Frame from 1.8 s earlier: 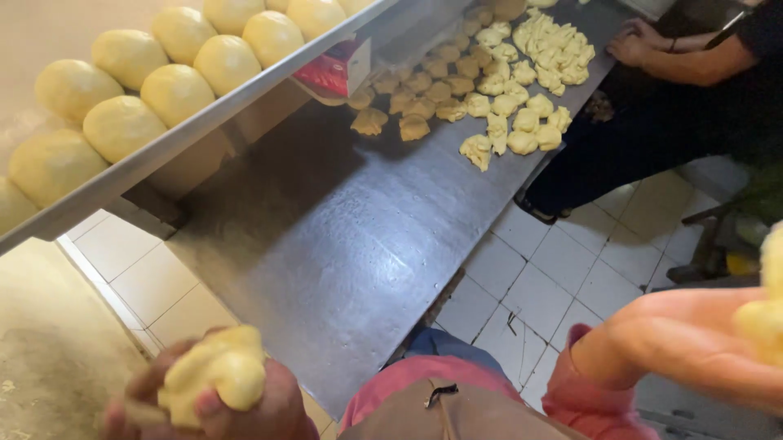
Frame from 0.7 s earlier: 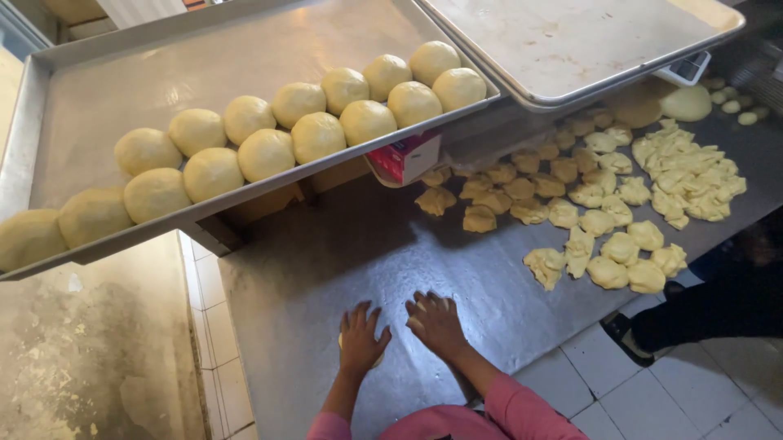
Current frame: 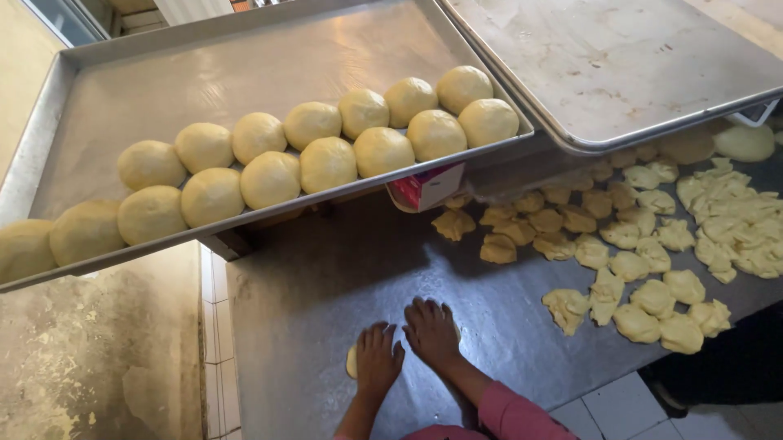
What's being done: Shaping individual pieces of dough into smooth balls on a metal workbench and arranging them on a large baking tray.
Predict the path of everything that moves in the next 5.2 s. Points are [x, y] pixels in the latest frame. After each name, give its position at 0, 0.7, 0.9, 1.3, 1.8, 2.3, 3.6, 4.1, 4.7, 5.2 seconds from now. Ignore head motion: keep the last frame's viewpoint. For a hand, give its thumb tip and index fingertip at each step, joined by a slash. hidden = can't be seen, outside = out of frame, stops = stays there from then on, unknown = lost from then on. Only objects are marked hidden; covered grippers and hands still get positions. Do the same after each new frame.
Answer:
pale yellow dough piece: [365, 359] [370, 351] [353, 335] [374, 331] [380, 356] [364, 357] [385, 330] [380, 362] [353, 353] [358, 307]
pale yellow dough piece: [443, 330] [445, 331] [453, 317] [444, 323] [462, 329] [467, 318] [439, 306] [448, 330] [460, 328] [440, 282]
left hand: [398, 348]/[392, 329] [394, 334]/[389, 321] [365, 323]/[354, 309] [406, 326]/[400, 311] [388, 373]/[389, 353] [374, 364]/[365, 340] [396, 321]/[391, 310] [401, 368]/[397, 360] [362, 365]/[358, 342] [379, 301]/[364, 288]
right hand: [409, 328]/[411, 312] [410, 331]/[411, 324] [443, 312]/[446, 309] [413, 327]/[416, 318] [458, 347]/[454, 331] [457, 326]/[462, 308] [419, 308]/[428, 299] [429, 356]/[430, 347] [454, 339]/[455, 320] [423, 282]/[433, 274]

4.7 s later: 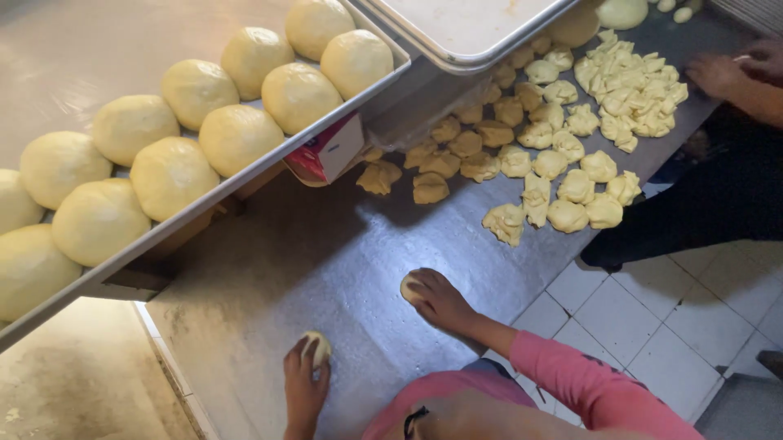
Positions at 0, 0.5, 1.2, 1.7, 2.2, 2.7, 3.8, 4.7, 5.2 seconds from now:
pale yellow dough piece: [314, 348] [306, 300] [326, 320] [336, 336] [312, 318] [332, 333] [357, 355] [348, 358] [324, 335]
pale yellow dough piece: [415, 288] [384, 247] [397, 261] [407, 295] [412, 265] [384, 274] [417, 302] [414, 306] [413, 281]
left hand: [328, 357]/[316, 335] [326, 287]/[306, 278] [359, 299]/[344, 283] [367, 338]/[359, 325] [332, 313]/[311, 302] [362, 309]/[353, 295] [377, 372]/[372, 354] [382, 365]/[378, 352] [345, 331]/[323, 315]
right hand: [412, 302]/[407, 282] [365, 253]/[374, 241] [368, 271]/[373, 257] [390, 317]/[394, 309] [403, 266]/[406, 252] [363, 282]/[372, 268] [414, 334]/[406, 316] [405, 335]/[396, 321] [407, 286]/[405, 268]

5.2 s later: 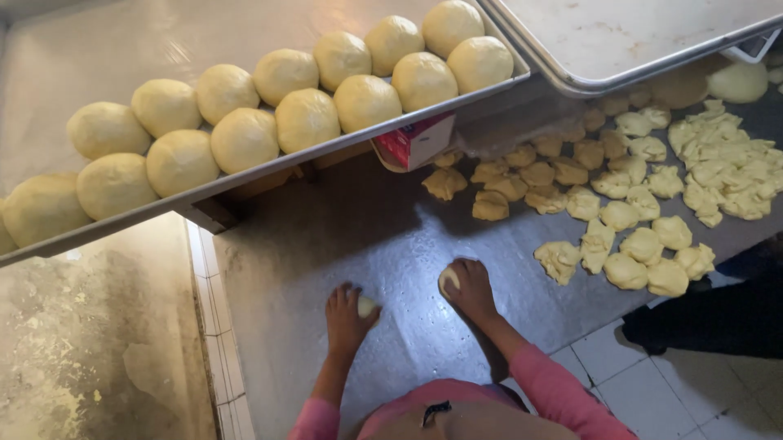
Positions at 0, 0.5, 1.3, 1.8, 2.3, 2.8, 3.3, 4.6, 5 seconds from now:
pale yellow dough piece: [358, 307] [380, 302] [363, 312] [377, 344] [361, 331] [371, 304] [373, 350] [376, 346] [358, 335]
pale yellow dough piece: [453, 281] [423, 287] [427, 287] [426, 316] [440, 305] [423, 291] [426, 323] [435, 325] [450, 312]
left hand: [378, 309]/[362, 288] [399, 294]/[391, 283] [397, 305]/[391, 288] [411, 350]/[411, 339] [371, 340]/[365, 317] [388, 305]/[382, 291] [407, 343]/[405, 332] [404, 345]/[401, 334] [374, 342]/[367, 321]
right hand: [446, 285]/[448, 267] [407, 289]/[410, 280] [411, 289]/[414, 279] [412, 347]/[407, 333] [435, 320]/[430, 302] [407, 302]/[413, 289] [408, 332]/[407, 323] [414, 336]/[414, 328] [442, 329]/[441, 305]

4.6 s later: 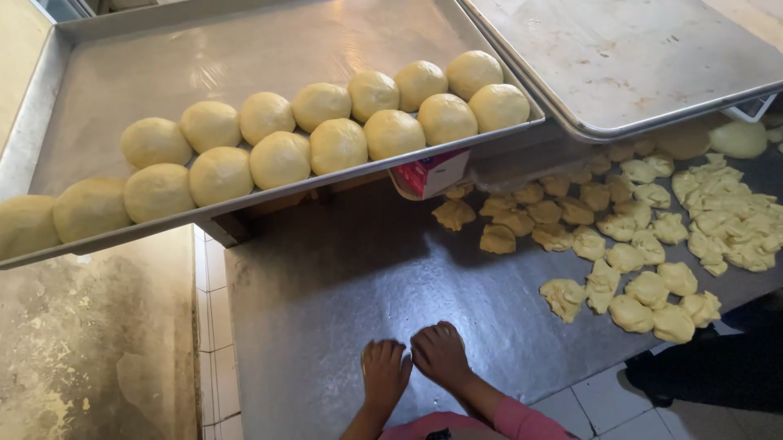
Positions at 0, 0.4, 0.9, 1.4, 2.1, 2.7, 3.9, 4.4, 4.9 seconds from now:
pale yellow dough piece: [378, 361] [361, 349] [378, 325] [388, 355] [383, 349] [375, 357] [379, 363] [372, 352] [365, 328]
pale yellow dough piece: [438, 342] [454, 329] [437, 307] [430, 335] [430, 322] [431, 335] [439, 342] [455, 330] [452, 303]
left hand: [406, 361]/[403, 350] [376, 356]/[370, 334] [399, 321]/[386, 311] [413, 350]/[410, 339] [410, 348]/[408, 336] [404, 350]/[402, 339] [412, 361]/[407, 349] [387, 362]/[380, 339] [381, 332]/[375, 318]
right hand: [416, 352]/[417, 344] [444, 347]/[444, 323] [417, 301]/[429, 296] [414, 344]/[416, 333] [411, 334]/[410, 324] [414, 338]/[414, 331] [417, 356]/[415, 345] [443, 349]/[444, 327] [442, 310]/[447, 294]

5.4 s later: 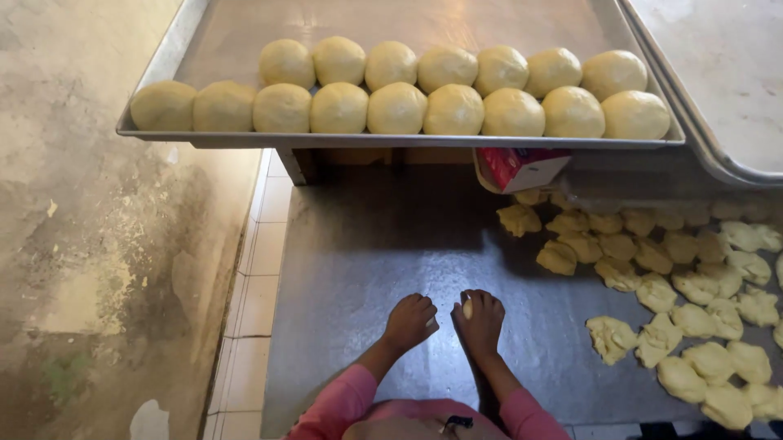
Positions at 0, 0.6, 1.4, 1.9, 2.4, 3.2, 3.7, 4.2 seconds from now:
pale yellow dough piece: [417, 318] [412, 307] [409, 302] [408, 299] [411, 307] [399, 316] [424, 299] [282, 228]
left hand: [434, 318]/[432, 313] [384, 285]/[393, 280] [301, 346]/[299, 331] [301, 340]/[300, 326] [300, 342]/[301, 328] [306, 344]/[306, 327] [435, 327]/[439, 301] [272, 251]/[280, 205]
right hand: [456, 305]/[465, 293] [488, 308]/[498, 295] [397, 308]/[412, 288] [395, 309]/[410, 287] [398, 322]/[412, 294] [380, 321]/[392, 302] [461, 311]/[476, 289] [456, 312]/[450, 296]

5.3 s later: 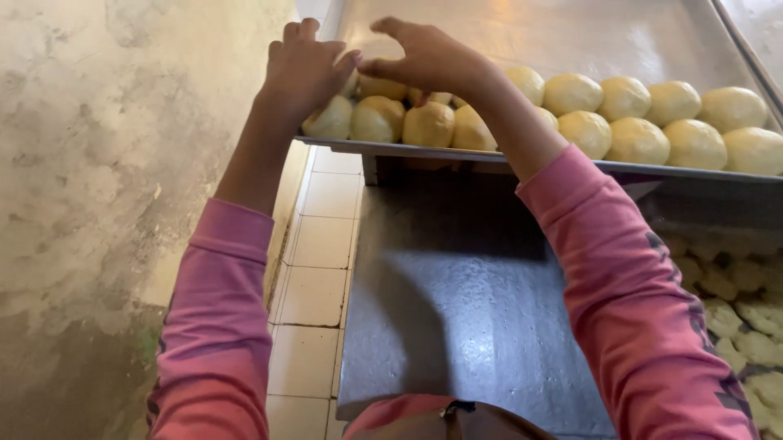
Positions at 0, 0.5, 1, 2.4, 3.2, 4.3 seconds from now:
pale yellow dough piece: [336, 78] hidden hidden [313, 83] stops
ragged yellow dough piece: [692, 365] [692, 365] [692, 365] [407, 332] [401, 351] [420, 331]
lumpy yellow dough piece: [641, 279] [641, 279] [641, 279] [641, 279] [679, 285] [492, 329]
left hand: [356, 54]/[342, 45] [426, 92]/[417, 78] unknown
right hand: [366, 71]/[384, 31] [716, 278]/[704, 264] [697, 366]/[743, 351] [609, 283]/[625, 262] [684, 305]/[690, 291] [475, 324]/[485, 315]

